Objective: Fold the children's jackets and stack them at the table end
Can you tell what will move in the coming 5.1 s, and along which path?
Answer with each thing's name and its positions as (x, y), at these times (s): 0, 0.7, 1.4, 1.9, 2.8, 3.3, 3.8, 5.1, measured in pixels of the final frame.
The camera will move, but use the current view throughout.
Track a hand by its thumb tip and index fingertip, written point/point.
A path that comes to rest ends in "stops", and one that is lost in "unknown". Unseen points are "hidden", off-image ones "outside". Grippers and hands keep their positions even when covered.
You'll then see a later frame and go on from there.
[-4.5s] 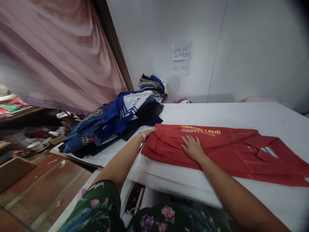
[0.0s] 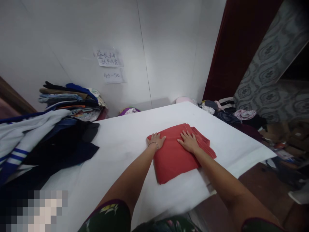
red children's jacket: (179, 152) (179, 153) (181, 152) (176, 151) (178, 150) (182, 150) (174, 151) (162, 160)
left hand: (165, 136)/(160, 134) (165, 136)/(161, 134) (168, 152)/(165, 143) (158, 147)/(154, 144) (160, 148)/(153, 143) (159, 142)/(157, 143) (155, 142)/(154, 140) (147, 147)/(140, 144)

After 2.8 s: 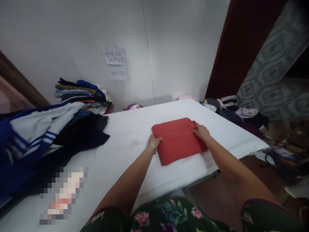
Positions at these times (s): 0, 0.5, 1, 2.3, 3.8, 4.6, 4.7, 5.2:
red children's jacket: (179, 140) (182, 139) (175, 139) (164, 148) (163, 147) (165, 145) (165, 146) (163, 143)
left hand: (162, 138)/(156, 133) (161, 132)/(160, 133) (159, 131)/(157, 130) (151, 136)/(145, 134) (150, 172)/(151, 158) (143, 143)/(148, 146) (144, 143)/(148, 147) (144, 138)/(148, 141)
right hand: (192, 129)/(194, 124) (172, 140)/(172, 133) (163, 137)/(164, 129) (162, 138)/(165, 132) (192, 152)/(191, 145) (193, 145)/(197, 140) (195, 147)/(199, 141) (175, 156)/(166, 160)

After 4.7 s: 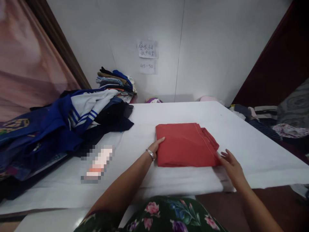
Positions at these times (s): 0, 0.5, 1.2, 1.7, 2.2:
red children's jacket: (185, 145) (185, 142) (186, 146) (186, 149) (186, 153)
left hand: (165, 137)/(168, 141) (167, 133)/(169, 136) (163, 134)/(165, 137) (166, 139)/(165, 141) (158, 133)/(155, 139)
right hand: (220, 155)/(224, 150) (198, 159)/(187, 159) (197, 154)/(194, 150) (196, 157)/(196, 154) (197, 163)/(197, 157)

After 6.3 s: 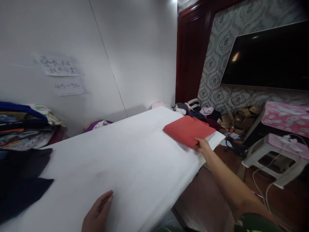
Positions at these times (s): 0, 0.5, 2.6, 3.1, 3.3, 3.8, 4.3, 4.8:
blue and white zip jacket: hidden hidden hidden hidden hidden outside (127, 175) (83, 209)
left hand: (111, 198)/(112, 194) (112, 199)/(112, 194) (76, 218)/(82, 207) unknown

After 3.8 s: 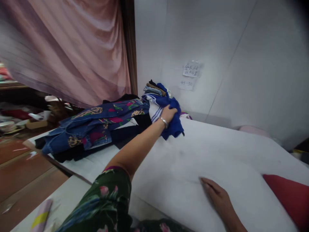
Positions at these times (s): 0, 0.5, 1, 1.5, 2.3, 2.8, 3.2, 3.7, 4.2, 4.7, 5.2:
blue and white zip jacket: (165, 116) (210, 173) (182, 164) (183, 168) (179, 171) (173, 169) (189, 168) (188, 171) (189, 170) (187, 162) (189, 161)
left hand: (177, 110)/(178, 108) (232, 215)/(231, 207) (166, 164)/(165, 162) (175, 153)/(176, 150) (168, 146)/(167, 145) (156, 144)/(155, 139) (170, 159)/(168, 157) (178, 137)/(178, 136) (179, 127)/(176, 129) (187, 130)/(186, 129) (184, 186)/(184, 177)
right hand: (205, 185)/(202, 180) (230, 175)/(223, 169) (228, 183)/(215, 172) (216, 180)/(210, 173) (200, 164)/(199, 164) (197, 150)/(200, 149) (234, 164)/(234, 164) (231, 155)/(229, 157) (228, 146)/(227, 149) (215, 143)/(213, 139) (213, 188)/(207, 181)

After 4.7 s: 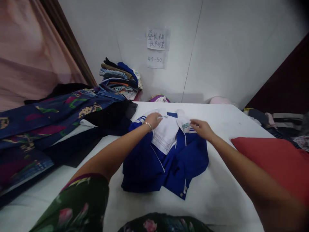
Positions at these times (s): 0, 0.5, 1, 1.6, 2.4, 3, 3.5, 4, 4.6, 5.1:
blue and white zip jacket: (167, 153) (167, 154) (168, 154) (163, 156) (164, 157) (163, 161) (162, 162) (164, 162) (163, 158) (165, 159)
left hand: (162, 118)/(161, 117) (166, 182)/(166, 171) (152, 175)/(152, 171) (134, 172)/(135, 166) (171, 200)/(168, 195) (182, 195)/(174, 195) (172, 178)/(170, 186) (159, 180)/(153, 179) (166, 184)/(161, 184) (157, 159)/(153, 163)
right hand: (191, 125)/(189, 122) (193, 174)/(188, 168) (257, 183)/(252, 170) (184, 180)/(181, 162) (195, 180)/(191, 168) (198, 176)/(196, 165) (196, 176)/(198, 158) (205, 173)/(207, 160) (220, 145)/(218, 140) (222, 133)/(219, 130)

